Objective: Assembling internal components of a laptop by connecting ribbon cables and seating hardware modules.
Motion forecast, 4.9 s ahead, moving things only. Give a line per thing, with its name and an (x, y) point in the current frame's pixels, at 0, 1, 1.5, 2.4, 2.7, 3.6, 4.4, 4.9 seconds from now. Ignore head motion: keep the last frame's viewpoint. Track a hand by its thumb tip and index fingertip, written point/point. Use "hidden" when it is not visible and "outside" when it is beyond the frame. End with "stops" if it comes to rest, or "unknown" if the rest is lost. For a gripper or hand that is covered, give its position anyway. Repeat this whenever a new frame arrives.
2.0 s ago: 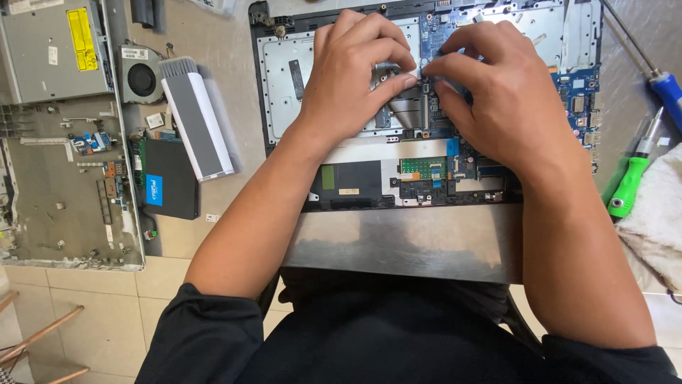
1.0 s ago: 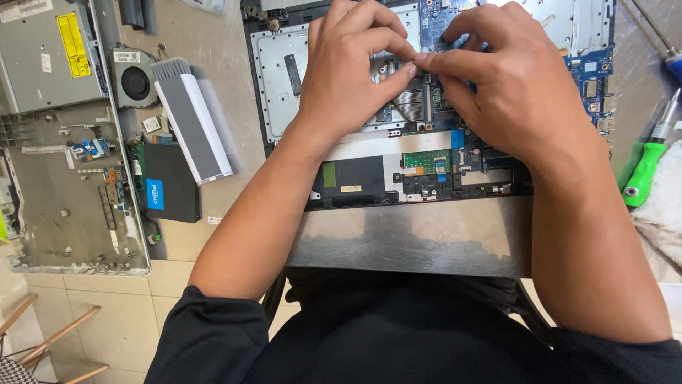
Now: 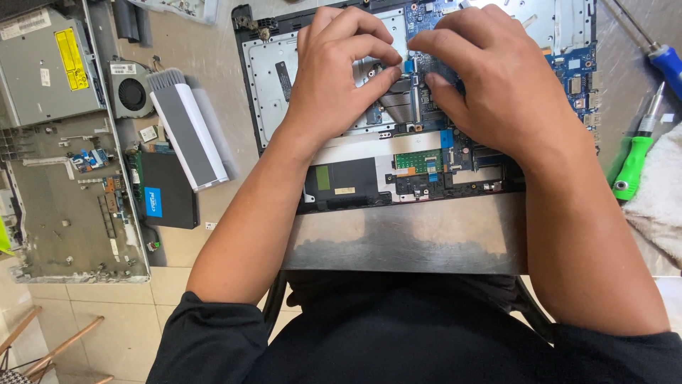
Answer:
right hand: (431, 71)/(415, 43) (406, 61)/(410, 54) (403, 63)/(407, 57) (426, 77)/(420, 60) (424, 74)/(418, 53) (425, 69)/(421, 47) (418, 69)/(415, 55) (420, 73)/(408, 50)

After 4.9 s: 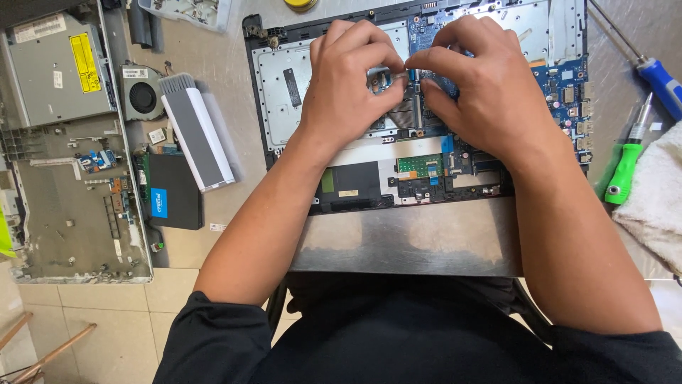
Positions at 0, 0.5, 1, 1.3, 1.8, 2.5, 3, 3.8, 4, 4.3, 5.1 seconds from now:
left hand: (405, 79)/(399, 77) (406, 78)/(400, 77) (406, 79)/(401, 77) (406, 79)/(401, 77) (408, 79)/(403, 78) (398, 68)/(404, 56) (403, 70)/(401, 53) (407, 79)/(400, 79) (413, 84)/(404, 77) (415, 75)/(409, 73) (397, 110)/(400, 77)
right hand: (422, 81)/(411, 59) (419, 76)/(417, 62) (422, 65)/(418, 60) (446, 61)/(428, 52) (442, 62)/(432, 56) (440, 66)/(430, 58) (436, 64)/(428, 58) (431, 70)/(426, 64) (432, 70)/(427, 65) (433, 71)/(428, 64) (433, 77)/(423, 69)

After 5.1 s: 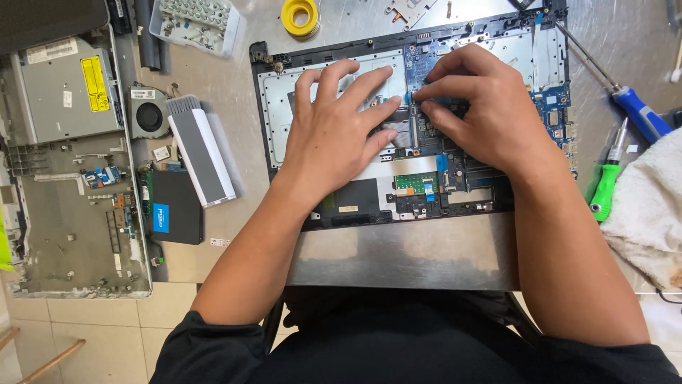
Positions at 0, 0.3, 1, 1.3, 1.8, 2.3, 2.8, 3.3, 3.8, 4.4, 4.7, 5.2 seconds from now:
small white ribbon cable with blue tip: (405, 99) (404, 99) (404, 100) (402, 101) (400, 98) (399, 101) (398, 103) (398, 99) (383, 102) (393, 99) stops
left hand: (393, 132)/(395, 102) (391, 136)/(394, 100) (392, 134)/(391, 105) (388, 136)/(388, 109) (388, 134)/(387, 104) (384, 137)/(385, 108) (381, 140)/(386, 107) (379, 133)/(395, 98) (380, 128)/(382, 91) (379, 129)/(382, 99) stops
right hand: (426, 102)/(417, 95) (426, 103)/(415, 95) (423, 105)/(413, 85) (421, 107)/(411, 90) (418, 106)/(407, 93) (423, 105)/(411, 96) (426, 97)/(399, 96) (433, 94)/(419, 64) (424, 104)/(410, 73) (404, 108)/(396, 88) (404, 105)/(402, 90) (403, 102)/(399, 88)

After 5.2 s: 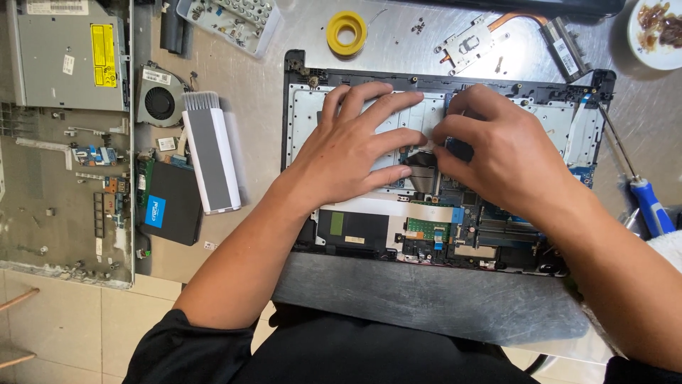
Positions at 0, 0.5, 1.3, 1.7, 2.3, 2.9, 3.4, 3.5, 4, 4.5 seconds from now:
small white ribbon cable with blue tip: (429, 144) (433, 145) (437, 145) (436, 150) (436, 156) (412, 184) stops
stained white cloth: (616, 323) (616, 323) (616, 323) (616, 323) (616, 323) (674, 297) (655, 289) stops
left hand: (406, 171)/(417, 144) (407, 171)/(422, 149) (411, 187)/(428, 148) (418, 189)/(432, 146) (422, 198)/(442, 147) (415, 209)/(431, 135) (317, 304)/(312, 264) (317, 297)/(309, 259) (307, 298)/(287, 264) (313, 300)/(287, 261)
right hand: (436, 149)/(435, 136) (443, 158)/(440, 138) (459, 168)/(445, 145) (496, 185)/(496, 150) (642, 297)/outside (630, 281)/(642, 300) (519, 305)/(562, 282) (512, 304)/(560, 279) (533, 317)/(577, 307) (526, 303)/(572, 280)

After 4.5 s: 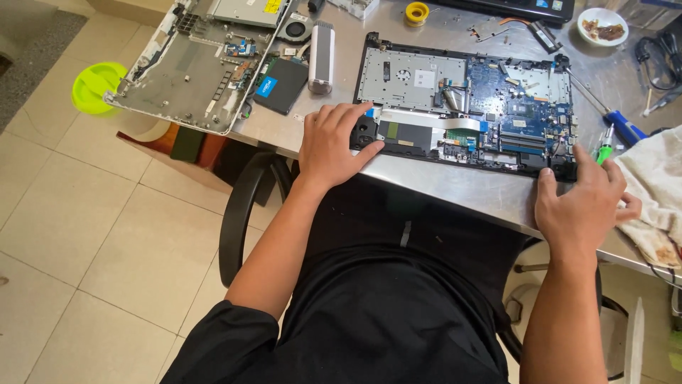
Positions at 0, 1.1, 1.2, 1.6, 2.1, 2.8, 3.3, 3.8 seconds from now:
left hand: (381, 142)/(370, 105) (397, 151)/(382, 100) (411, 143)/(394, 95) (434, 165)/(418, 104) (439, 151)/(419, 107) (414, 103)/(428, 71) (404, 114)/(431, 77) (401, 111)/(425, 83)
right hand: (546, 170)/(576, 147) (534, 164)/(565, 142) (525, 156)/(554, 132) (476, 134)/(492, 105) (501, 121)/(489, 110) (493, 100)/(485, 81) (477, 111)/(471, 83) (451, 94)/(486, 76)

